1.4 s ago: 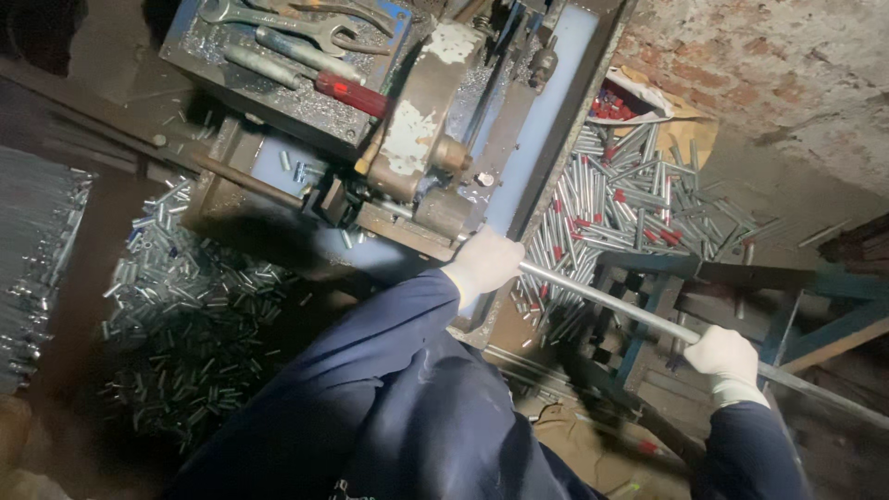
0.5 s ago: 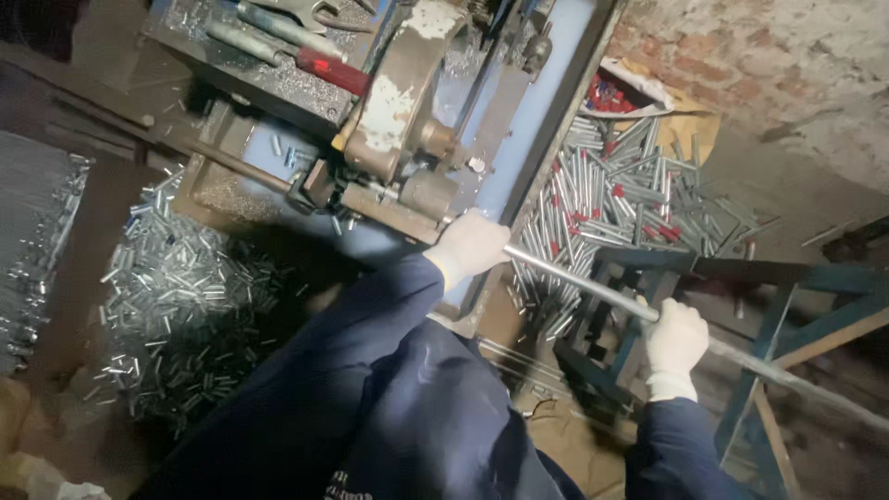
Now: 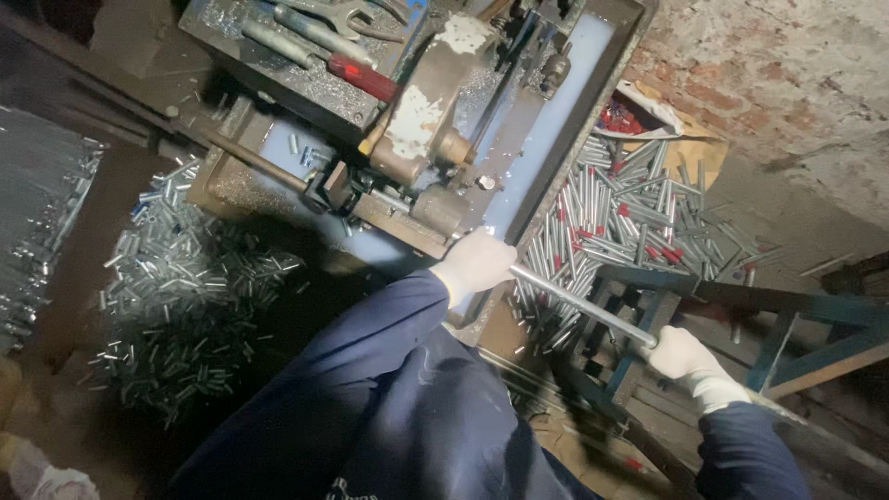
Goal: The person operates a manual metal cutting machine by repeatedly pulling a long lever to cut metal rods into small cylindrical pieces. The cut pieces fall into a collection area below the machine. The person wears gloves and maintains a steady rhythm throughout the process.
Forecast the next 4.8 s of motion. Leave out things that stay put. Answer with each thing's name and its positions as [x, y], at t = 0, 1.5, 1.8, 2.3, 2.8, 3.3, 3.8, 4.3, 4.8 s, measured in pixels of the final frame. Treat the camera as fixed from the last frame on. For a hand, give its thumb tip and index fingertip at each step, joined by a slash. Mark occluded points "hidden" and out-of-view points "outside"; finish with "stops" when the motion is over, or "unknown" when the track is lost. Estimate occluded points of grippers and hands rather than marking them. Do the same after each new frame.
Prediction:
left hand: [514, 276]/[503, 267] [516, 271]/[500, 264] [513, 272]/[502, 261] [508, 275]/[501, 261] [508, 272]/[502, 261] [515, 273]/[504, 261] [507, 258]/[504, 262] [517, 256]/[505, 255] [509, 276]/[502, 264]
right hand: [641, 350]/[659, 355] [673, 360]/[696, 367] [670, 348]/[676, 359] [679, 355]/[684, 366] [670, 354]/[686, 363] [677, 354]/[691, 360] [674, 348]/[683, 355] [643, 340]/[670, 337] [643, 351]/[651, 355]

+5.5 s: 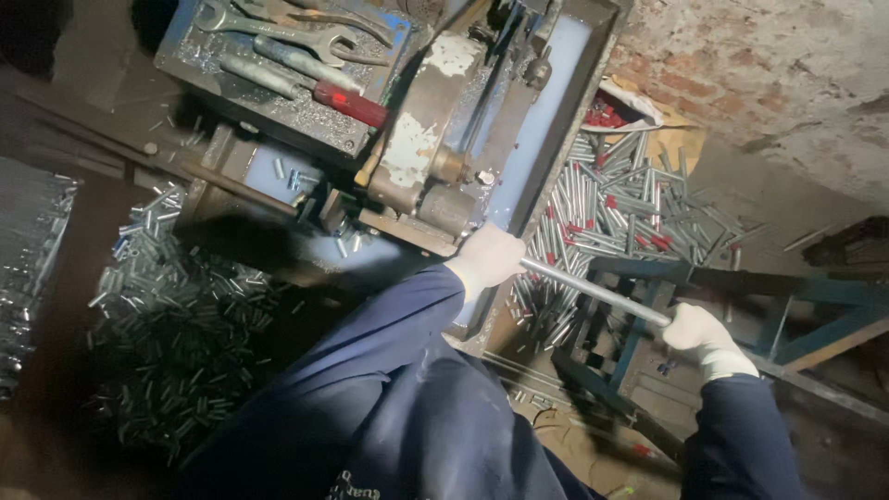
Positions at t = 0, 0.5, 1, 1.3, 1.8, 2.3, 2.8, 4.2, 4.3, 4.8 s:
long silver metal rod: [633, 308] [638, 328] [637, 327] [637, 323] [638, 325] [636, 322] [630, 316] [638, 312] [634, 308] [640, 320]
right hand: [658, 333]/[660, 336] [691, 342]/[701, 344] [673, 331]/[681, 350] [674, 346]/[686, 348] [674, 345]/[689, 350] [680, 350]/[690, 348] [677, 346]/[692, 350] [657, 329]/[662, 329] [655, 325]/[660, 327] [700, 346]/[706, 350]

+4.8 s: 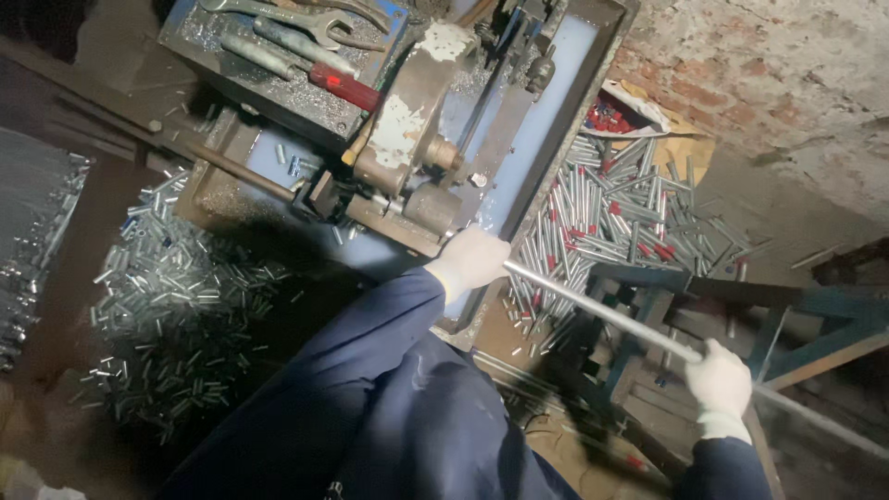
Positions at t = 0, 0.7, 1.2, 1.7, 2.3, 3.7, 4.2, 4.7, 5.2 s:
right hand: [694, 357]/[700, 362] [672, 339]/[682, 364] [662, 340]/[672, 355] [657, 339]/[676, 359] [672, 356]/[685, 359] [657, 348]/[663, 349] [658, 345]/[656, 335] [691, 361]/[699, 366] [671, 345]/[682, 364]

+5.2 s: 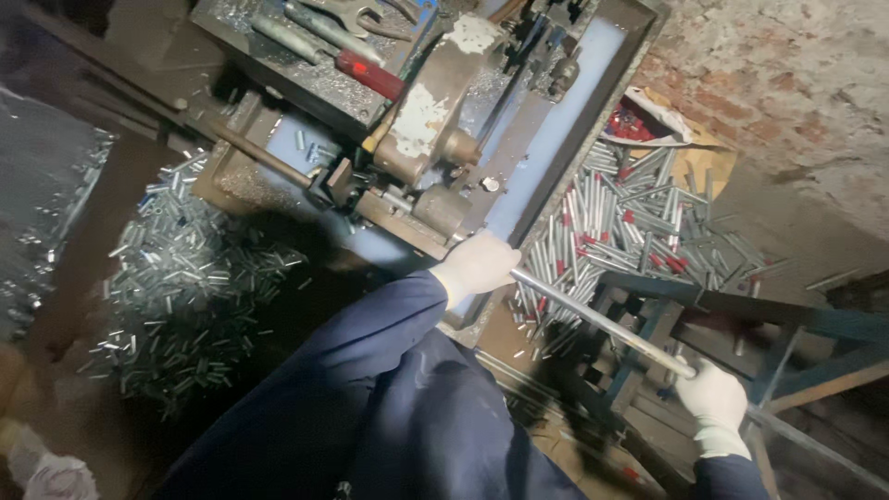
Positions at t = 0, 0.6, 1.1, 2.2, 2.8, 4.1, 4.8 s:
right hand: [678, 358]/[688, 378] [671, 372]/[691, 377] [690, 373]/[704, 377] [659, 339]/[671, 358] [671, 361]/[673, 361] [697, 364]/[705, 382] [684, 349]/[690, 369]

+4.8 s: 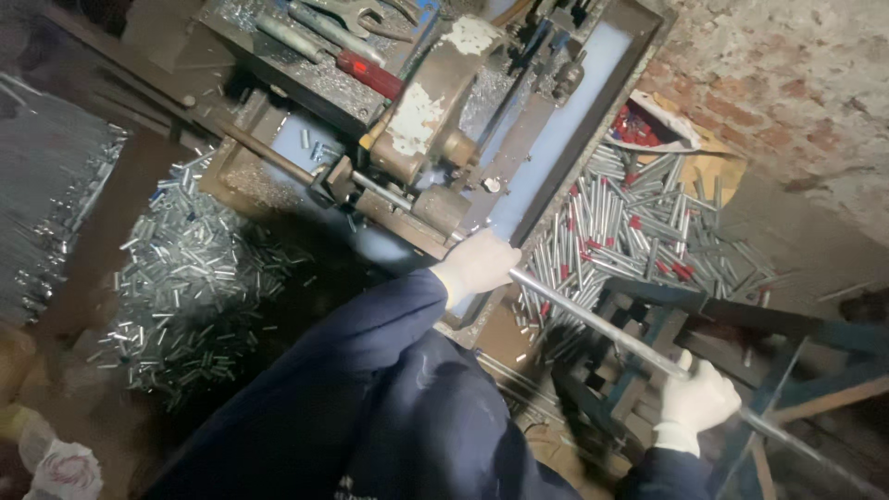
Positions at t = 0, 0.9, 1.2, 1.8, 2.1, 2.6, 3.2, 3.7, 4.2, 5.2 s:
left hand: [508, 269]/[503, 268] [520, 279]/[508, 272] [522, 279]/[510, 270] [521, 271]/[508, 263] [517, 284]/[508, 271] [527, 274]/[514, 267] [523, 274]/[503, 263] [521, 279]/[506, 266] [518, 278]/[505, 265] [513, 278]/[503, 266]
right hand: [687, 354]/[693, 376] [686, 377]/[696, 374] [687, 380]/[698, 381] [661, 340]/[678, 355] [664, 374]/[674, 375] [671, 364]/[675, 365] [706, 380]/[711, 377] [694, 374]/[703, 388] [679, 376]/[694, 381] [676, 375]/[692, 381]

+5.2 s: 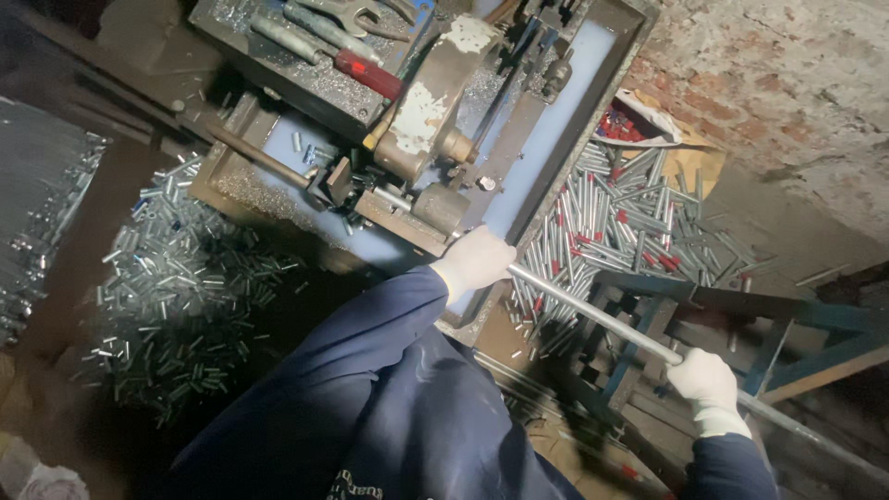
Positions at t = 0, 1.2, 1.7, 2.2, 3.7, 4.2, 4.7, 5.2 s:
long silver metal rod: [632, 335] [635, 319] [630, 336] [632, 320] [631, 334] [631, 333] [628, 325] [626, 317]
left hand: [510, 275]/[499, 264] [519, 262]/[509, 249] [515, 280]/[502, 264] [526, 272]/[508, 258] [508, 274]/[499, 261] [511, 275]/[499, 262] [514, 273]/[503, 263] [521, 266]/[505, 257]
right hand: [670, 364]/[685, 369] [642, 340]/[669, 341] [644, 354]/[651, 359] [656, 344]/[653, 346] [672, 363]/[683, 371] [664, 360]/[684, 369] [684, 365]/[698, 371] [679, 349]/[694, 336]

